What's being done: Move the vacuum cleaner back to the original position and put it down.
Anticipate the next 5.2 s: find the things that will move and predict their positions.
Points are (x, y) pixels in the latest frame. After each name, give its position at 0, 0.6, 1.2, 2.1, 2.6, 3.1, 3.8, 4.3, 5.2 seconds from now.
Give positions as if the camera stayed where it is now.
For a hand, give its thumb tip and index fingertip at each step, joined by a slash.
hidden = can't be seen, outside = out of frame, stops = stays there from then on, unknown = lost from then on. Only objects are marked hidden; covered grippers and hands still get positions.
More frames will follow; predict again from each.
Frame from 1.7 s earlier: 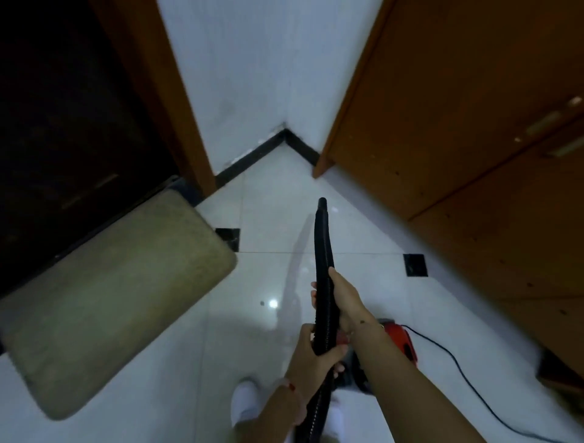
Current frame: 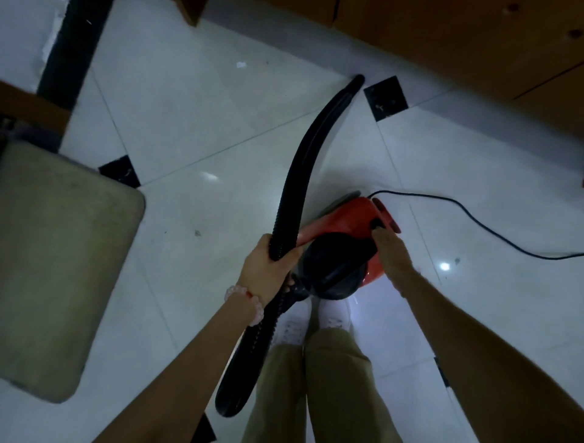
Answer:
red and black canister vacuum cleaner: (342, 248) (347, 255) outside hidden hidden hidden hidden hidden hidden
black ribbed vacuum hose: (284, 242) (255, 264) hidden hidden hidden hidden hidden hidden hidden
left hand: (301, 246)/(291, 249) (277, 283)/(267, 243) unknown
right hand: (375, 230)/(372, 227) (339, 262)/(339, 265) unknown

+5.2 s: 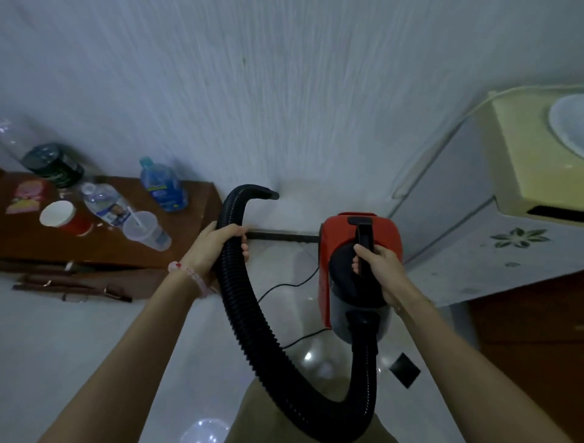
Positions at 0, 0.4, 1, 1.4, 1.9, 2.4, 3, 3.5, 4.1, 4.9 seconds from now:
red and black canister vacuum cleaner: (359, 271) (318, 224) (281, 236) (265, 251) (254, 250) (253, 250) (250, 244) stops
black ribbed vacuum hose: (239, 297) (222, 248) (235, 247) (221, 246) (221, 251) (221, 251) (217, 257) (228, 252) (233, 257) (236, 250)
left hand: (249, 227)/(244, 224) (228, 196)/(224, 192) (241, 217)/(235, 211) (226, 230)/(214, 215) (228, 255)/(221, 242) (229, 253)/(222, 242) (227, 263)/(217, 255) (236, 261)/(227, 254) (241, 271)/(233, 264) (243, 252)/(230, 243)
right hand: (354, 245)/(354, 251) (318, 213)/(317, 219) (283, 244)/(282, 249) (266, 259)/(267, 261) (254, 261)/(256, 263) (256, 258)/(259, 261) (270, 256)/(270, 259) (247, 231)/(245, 236) (219, 241)/(224, 228) (224, 231)/(226, 224)

